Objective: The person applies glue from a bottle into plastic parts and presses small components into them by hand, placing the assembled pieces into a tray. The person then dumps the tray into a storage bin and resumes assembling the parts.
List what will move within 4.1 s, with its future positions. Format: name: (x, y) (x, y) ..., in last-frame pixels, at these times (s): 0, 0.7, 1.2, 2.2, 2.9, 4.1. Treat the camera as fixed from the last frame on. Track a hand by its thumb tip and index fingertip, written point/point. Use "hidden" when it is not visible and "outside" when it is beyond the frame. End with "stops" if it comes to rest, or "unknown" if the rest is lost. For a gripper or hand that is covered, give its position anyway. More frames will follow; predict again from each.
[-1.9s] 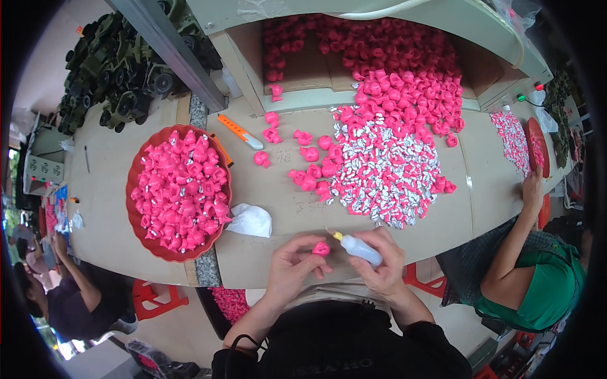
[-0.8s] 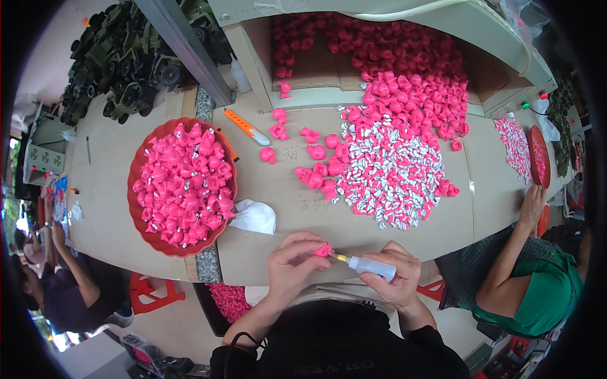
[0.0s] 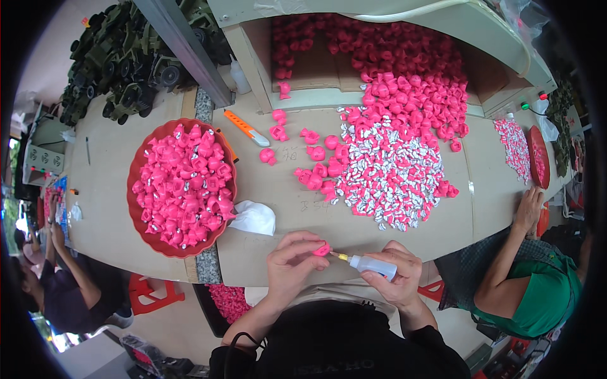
small glue bottle with yellow nozzle: (374, 266) (348, 240) (325, 235) stops
pink plastic toy shell: (322, 249) (318, 256) (326, 269) (336, 268) (342, 270) hidden
tiny white and pink eye insert: hidden hidden (381, 226) (346, 266) (347, 267) hidden
left hand: (323, 259)/(322, 244) (318, 266)/(319, 252) (326, 278)/(326, 261) (336, 276)/(338, 261) (332, 272)/(344, 259) (245, 216)/(229, 194)
right hand: (360, 273)/(365, 256) (343, 247)/(347, 229) (385, 234)/(387, 225) (348, 270)/(347, 263) (347, 270)/(345, 265) (339, 250)/(344, 232)

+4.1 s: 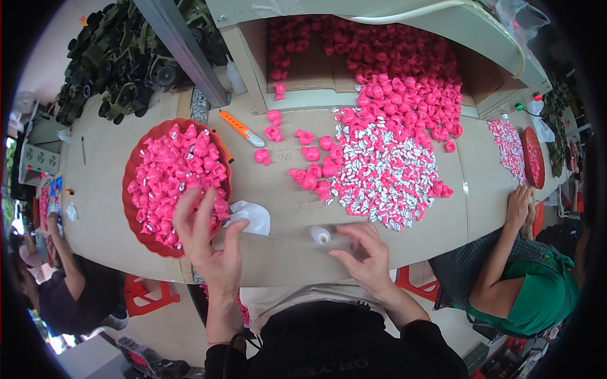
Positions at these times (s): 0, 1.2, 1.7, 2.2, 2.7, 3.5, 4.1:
small glue bottle with yellow nozzle: (320, 235) (356, 272) (352, 272) (357, 270) (351, 249) (315, 237) (315, 237)
pink plastic toy shell: (308, 181) (308, 255) (310, 255) (308, 253) (311, 261) (320, 270) (323, 266)
tiny white and pink eye insert: hidden hidden hidden hidden hidden (349, 220) (331, 262)
left hand: (239, 217)/(223, 194) (319, 262)/(307, 251) (318, 262)/(308, 251) (319, 260)/(305, 251) (317, 269)/(310, 257) (327, 279)/(321, 261) (330, 276)/(320, 256)
right hand: (333, 250)/(338, 233) (343, 281)/(350, 257) (340, 280)/(346, 258) (346, 278)/(351, 257) (342, 259)/(346, 237) (355, 225)/(356, 217) (339, 266)/(335, 257)

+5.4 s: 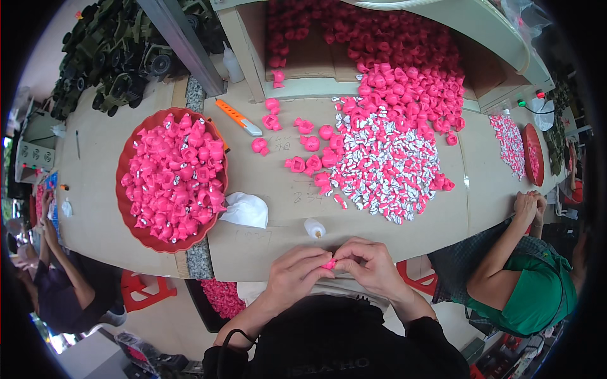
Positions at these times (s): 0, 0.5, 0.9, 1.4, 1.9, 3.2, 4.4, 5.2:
small glue bottle with yellow nozzle: (315, 229) (315, 229) (315, 229) (356, 229) (341, 238) hidden (361, 244) (325, 232)
pink plastic toy shell: (322, 180) (322, 180) (322, 180) (328, 207) (315, 247) (308, 245) (304, 247) (309, 254)
left hand: (331, 272)/(328, 255) (325, 271)/(322, 256) (256, 198)/(253, 175) (318, 210)/(326, 198) (319, 262)/(318, 242) (312, 252)/(310, 238) (308, 256)/(305, 240) (311, 263)/(307, 246)
right hand: (336, 263)/(335, 258) (333, 264)/(331, 257) (319, 239)/(327, 217) (344, 238)/(353, 219) (330, 246)/(336, 226) unknown

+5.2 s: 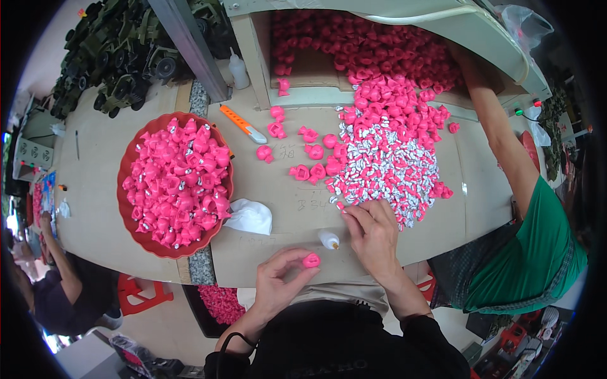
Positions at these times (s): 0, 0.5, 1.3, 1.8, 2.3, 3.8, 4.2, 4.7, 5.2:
small glue bottle with yellow nozzle: (328, 240) (328, 240) (328, 240) (328, 240) (328, 240) (364, 267) stops
pink plastic toy shell: (311, 261) (323, 266) (331, 275) (332, 273) (322, 266) hidden hidden hidden hidden
pink plastic toy shell: (300, 172) (300, 172) (300, 172) (300, 172) (300, 172) (315, 248) stops
tiny white and pink eye insert: (340, 207) (342, 264) (335, 272) (335, 270) (324, 262) hidden hidden hidden hidden
left hand: (313, 269)/(309, 252) (323, 274)/(322, 256) (325, 276)/(332, 263) (327, 276)/(333, 264) (323, 275)/(322, 258) (315, 256)/(312, 240) stops
right hand: (350, 217)/(353, 209) (346, 266)/(344, 259) (338, 276)/(337, 268) (336, 275)/(337, 268) (344, 257)/(344, 246) (349, 275)/(358, 251) stops

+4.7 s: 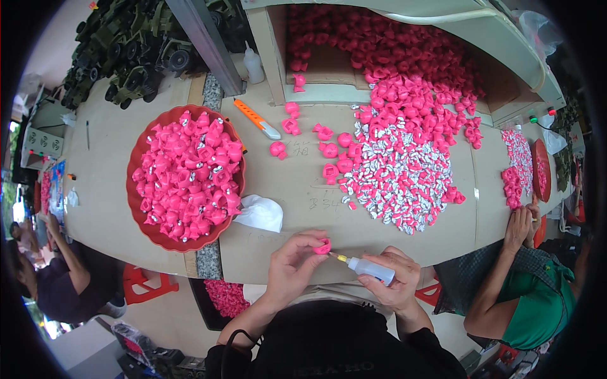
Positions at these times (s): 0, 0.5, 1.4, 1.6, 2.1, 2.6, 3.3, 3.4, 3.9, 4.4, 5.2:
small glue bottle with yellow nozzle: (372, 270) (372, 269) (329, 236) stops
round red scalloped tray: (186, 178) (186, 178) (186, 178) (186, 178) (186, 178) (186, 178) (186, 178) (186, 178) (186, 178) (186, 178) (201, 168)
heap of assembled pink toy pieces: (188, 176) (188, 176) (188, 176) (188, 176) (188, 176) (188, 176) (188, 176) (188, 176) (188, 176) (188, 176) (202, 166)
pink plastic toy shell: (322, 247) (323, 249) (313, 257) (317, 258) (325, 260) (332, 265) (338, 277) (336, 277) (269, 258) hidden hidden
tiny white and pink eye insert: (352, 206) (352, 206) (352, 206) (352, 205) (347, 243) (345, 256) (342, 274) (341, 275) hidden hidden hidden
left hand: (323, 256)/(322, 243) (323, 258)/(323, 243) (315, 268)/(313, 249) (318, 268)/(316, 250) (325, 269)/(323, 251) (331, 273)/(334, 256) (330, 277)/(342, 266) (328, 277)/(339, 267) (267, 268)/(265, 251) (146, 217)/(134, 209) (151, 193)/(159, 183)
right hand: (356, 276)/(366, 257) (358, 275)/(366, 255) (340, 243)/(344, 227) (360, 212)/(361, 205) (355, 242)/(358, 237) unknown

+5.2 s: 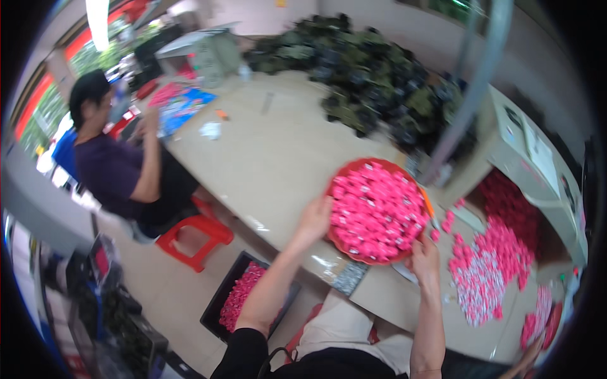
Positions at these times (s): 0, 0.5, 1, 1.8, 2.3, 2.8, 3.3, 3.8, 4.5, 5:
round red scalloped tray: (377, 211) (329, 255) (238, 338) (245, 335) (216, 331) (226, 287) (398, 218) (405, 216) stops
heap of assembled pink toy pieces: (377, 210) (330, 243) (245, 326) (247, 333) (238, 319) hidden hidden hidden hidden hidden
small white plastic piece: hidden hidden hidden hidden (336, 204) (336, 204) (333, 203) (331, 203) (356, 287) hidden
left hand: (327, 197)/(328, 194) (263, 267)/(265, 246) (224, 355)/(230, 338) (237, 347)/(236, 346) (229, 338)/(210, 334) (203, 316)/(204, 303) (341, 214)/(337, 199) (326, 206)/(327, 197) (353, 283)/(357, 282) (441, 253)/(439, 246)
right hand: (414, 238)/(408, 235) (397, 259)/(389, 246) (284, 314)/(277, 308) (310, 321)/(304, 314) (307, 327)/(300, 321) (332, 340)/(329, 331) (409, 346)/(410, 339) (397, 312)/(404, 297) (378, 304)/(384, 287) (431, 308)/(446, 293)

